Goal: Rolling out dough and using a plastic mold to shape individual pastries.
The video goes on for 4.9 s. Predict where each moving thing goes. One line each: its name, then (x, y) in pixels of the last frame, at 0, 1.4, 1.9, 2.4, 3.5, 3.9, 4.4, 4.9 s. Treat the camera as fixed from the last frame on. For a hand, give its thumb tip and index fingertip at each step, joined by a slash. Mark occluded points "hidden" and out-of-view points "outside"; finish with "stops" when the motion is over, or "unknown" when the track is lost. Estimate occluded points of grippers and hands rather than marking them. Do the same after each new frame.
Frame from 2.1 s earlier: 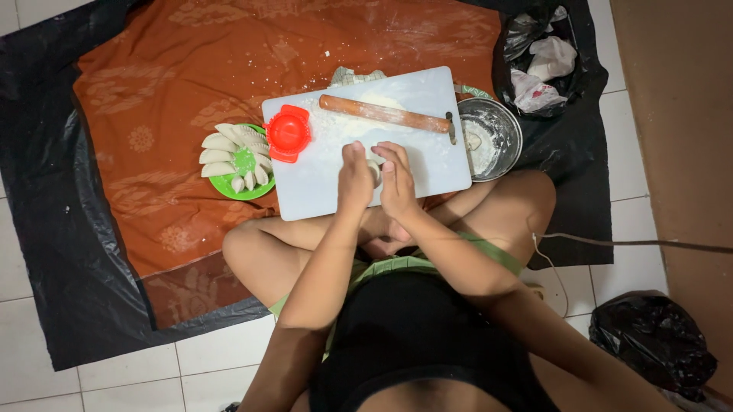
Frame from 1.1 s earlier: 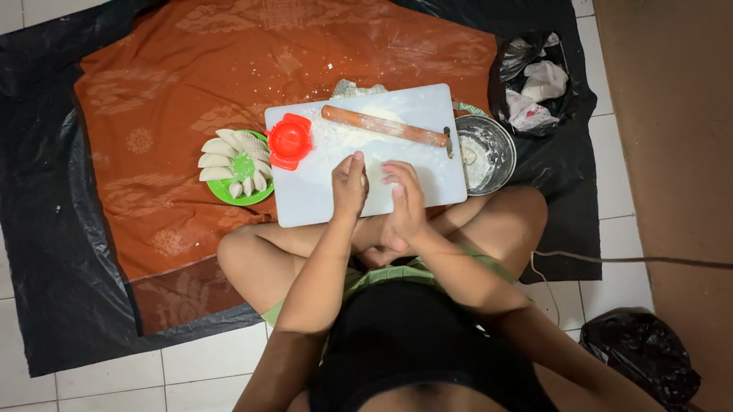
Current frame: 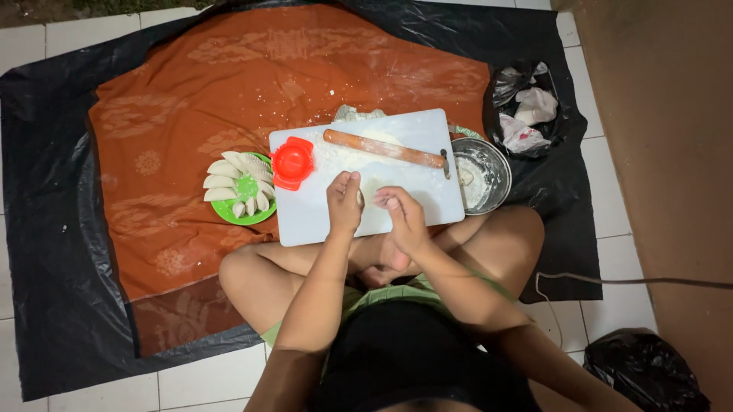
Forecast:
small white dough ball: (359, 197) (437, 194) (422, 201) (353, 201) (381, 192) (356, 200) (378, 204) (391, 193)
left hand: (357, 175)/(359, 195) (256, 174)/(300, 147) (318, 175)/(340, 165) (340, 174)/(356, 191) (385, 191)/(382, 179) (368, 185)/(367, 204) (348, 174)/(363, 171) (385, 192)/(388, 179)
right hand: (393, 197)/(376, 193) (423, 181)/(429, 201) (435, 174)/(421, 192) (393, 198)/(382, 189) (394, 197)/(387, 179) (401, 212)/(387, 189) (377, 186)/(383, 194) (411, 176)/(402, 176)

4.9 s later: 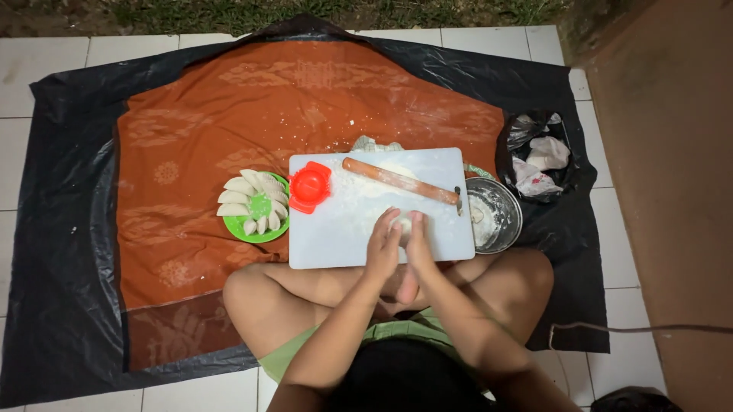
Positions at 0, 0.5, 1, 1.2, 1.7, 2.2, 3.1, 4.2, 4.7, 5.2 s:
small white dough ball: (402, 224) (387, 231) (414, 225) (399, 217) (380, 223) (420, 228) hidden (380, 226) (397, 217) (373, 222)
left hand: (398, 222)/(401, 211) (360, 202)/(386, 214) (367, 211)/(381, 209) (395, 221)/(398, 209) (371, 201)/(385, 221) (383, 218)/(395, 216) (361, 203)/(378, 203) (361, 196)/(371, 204) (391, 218)/(395, 208) (367, 203)/(375, 224)
right hand: (422, 209)/(413, 210) (394, 256)/(379, 222) (392, 221)/(408, 232) (406, 210)/(402, 208) (402, 246)/(384, 214) (401, 220)/(415, 231) (393, 220)/(392, 230) (389, 222)/(375, 224) (407, 207)/(401, 220) (399, 237)/(384, 217)

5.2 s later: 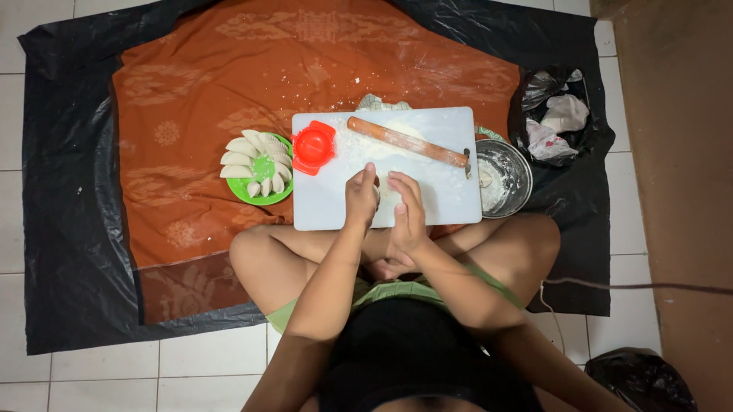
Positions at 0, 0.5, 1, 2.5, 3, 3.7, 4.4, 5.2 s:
small white dough ball: (376, 185) (415, 185) (360, 187) (383, 197) (428, 184) (373, 197) (414, 194) (388, 202)
left hand: (369, 166)/(377, 187) (376, 171)/(385, 174) (371, 170)/(375, 190) (363, 169)/(386, 186) (389, 181)/(393, 170) (367, 174)/(374, 195) (363, 172)/(377, 175) (371, 178)/(389, 194)
right hand: (403, 202)/(386, 180) (394, 178)/(410, 186) (416, 187)/(394, 176) (399, 222)/(385, 191) (409, 173)/(422, 178) (417, 203)/(391, 189) (394, 186)/(409, 192) (406, 217)/(393, 193)

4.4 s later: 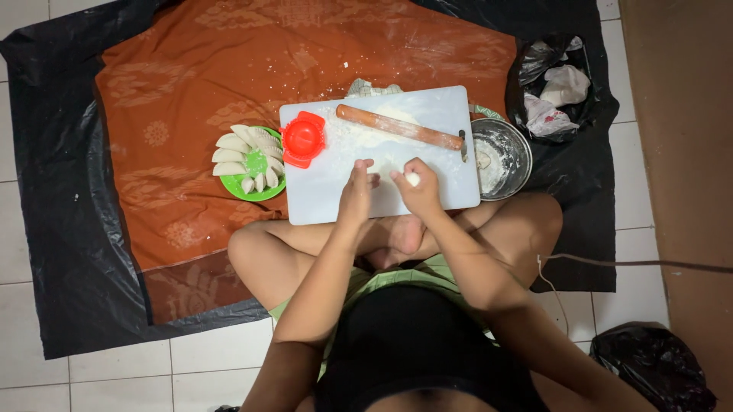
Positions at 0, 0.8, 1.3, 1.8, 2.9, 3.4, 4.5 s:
small white dough ball: (412, 179) (386, 189) (417, 168) (373, 175) (415, 184) (356, 178) (371, 175)
left hand: (356, 160)/(373, 161) (367, 164)/(386, 180) (366, 171)/(376, 161) (380, 166)/(379, 158) (399, 180)/(398, 164) (350, 155)/(362, 174) (380, 167)/(378, 167)
right hand: (392, 172)/(407, 177) (402, 205)/(389, 181) (397, 165)/(418, 164) (406, 196)/(392, 164) (430, 158)/(418, 162) (383, 193)/(370, 178) (413, 177)/(400, 156)

